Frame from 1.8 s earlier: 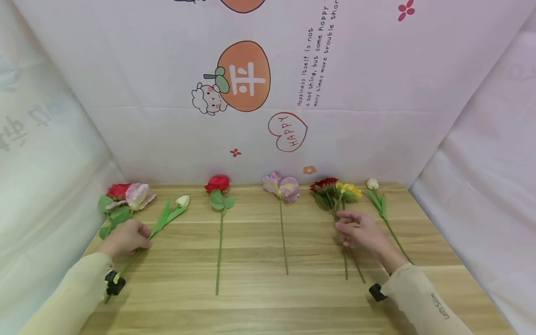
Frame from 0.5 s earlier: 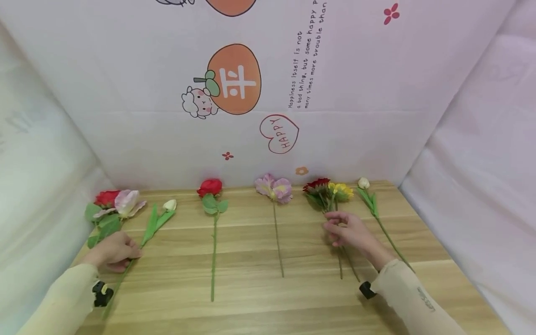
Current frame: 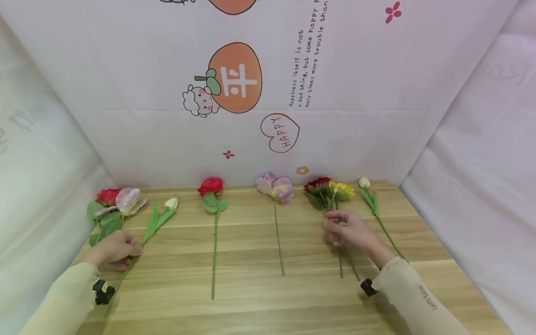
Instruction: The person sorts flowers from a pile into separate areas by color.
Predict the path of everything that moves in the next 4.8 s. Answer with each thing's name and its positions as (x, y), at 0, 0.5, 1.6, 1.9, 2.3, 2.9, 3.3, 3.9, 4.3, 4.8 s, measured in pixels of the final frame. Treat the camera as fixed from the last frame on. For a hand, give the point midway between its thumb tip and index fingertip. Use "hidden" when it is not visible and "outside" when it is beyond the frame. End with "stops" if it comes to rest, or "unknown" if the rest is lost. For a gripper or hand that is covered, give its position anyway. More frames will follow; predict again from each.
white tulip: (147, 236) (146, 238) (182, 214) (204, 208) (233, 201) (252, 199) (256, 198) (261, 198) stops
left hand: (142, 251) (141, 252) (189, 223) (213, 217) (242, 212) (263, 210) (266, 209) (271, 208) (274, 211) (274, 215)
right hand: (330, 220) (333, 221) (324, 227) (314, 231) (298, 240) (275, 250) (271, 250) (272, 249) stops

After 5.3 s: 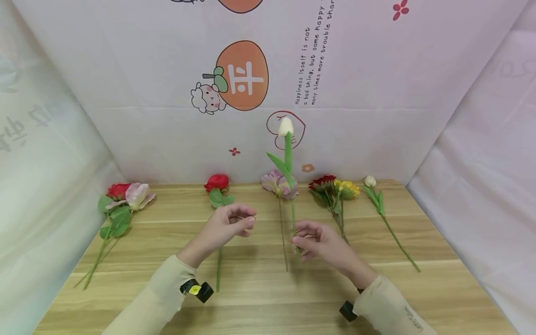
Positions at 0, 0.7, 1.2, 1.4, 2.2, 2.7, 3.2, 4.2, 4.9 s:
white tulip: (291, 184) (337, 177) (366, 185) (367, 187) (388, 203) (390, 208) (389, 210) (386, 214) (386, 215)
left hand: (261, 219) (225, 246) (205, 254) (200, 252) (181, 251) (168, 254) (154, 255) (136, 256) (135, 256)
right hand: (298, 234) (335, 223) (362, 228) (366, 230) (387, 233) (393, 237) (395, 236) (400, 238) (401, 236)

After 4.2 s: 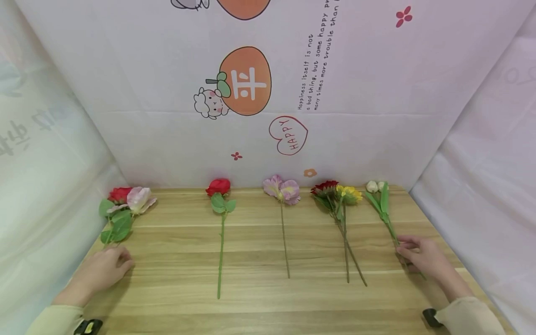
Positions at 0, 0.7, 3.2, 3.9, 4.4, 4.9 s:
red rose: (111, 232) (111, 232) hidden hidden (128, 214) (152, 203)
right hand: (404, 244) (405, 242) (379, 237) (374, 236) (366, 233) (338, 231)

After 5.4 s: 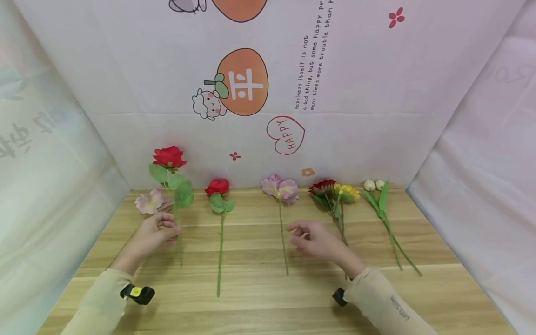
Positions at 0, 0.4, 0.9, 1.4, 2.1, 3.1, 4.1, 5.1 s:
red rose: (174, 199) (189, 199) (196, 197) (206, 200) (204, 206) (206, 220) (209, 225) (210, 225)
left hand: (183, 225) (198, 224) (207, 219) (214, 222) (211, 219) (209, 220) stops
right hand: (293, 235) (257, 246) (231, 253) (217, 254) (219, 255) stops

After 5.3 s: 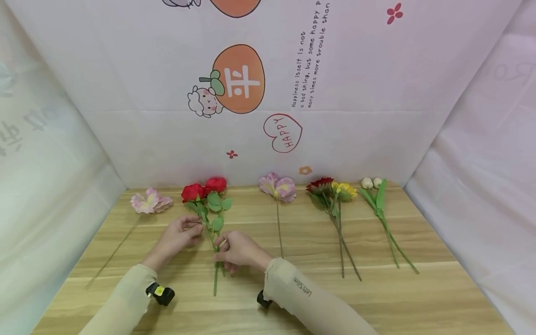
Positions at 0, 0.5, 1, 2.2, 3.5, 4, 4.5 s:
left hand: (206, 223) (189, 221) (156, 217) (133, 239) stops
right hand: (219, 253) (221, 249) (235, 252) (246, 254) stops

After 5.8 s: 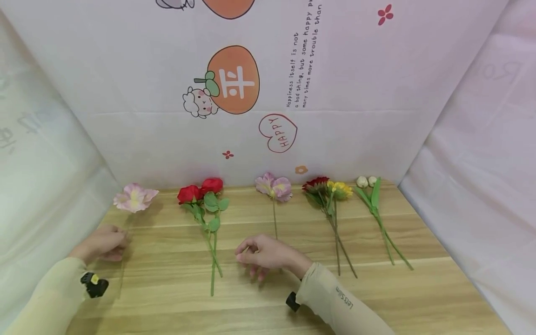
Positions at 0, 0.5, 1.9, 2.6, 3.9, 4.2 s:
pale pink flower: (130, 223) (139, 210) (216, 185) (236, 185) (261, 205) (265, 209)
left hand: (132, 240) (144, 229) (225, 203) (248, 206) (267, 211) (269, 213)
right hand: (241, 258) (241, 257) (249, 244) (267, 237) (283, 237) (288, 240)

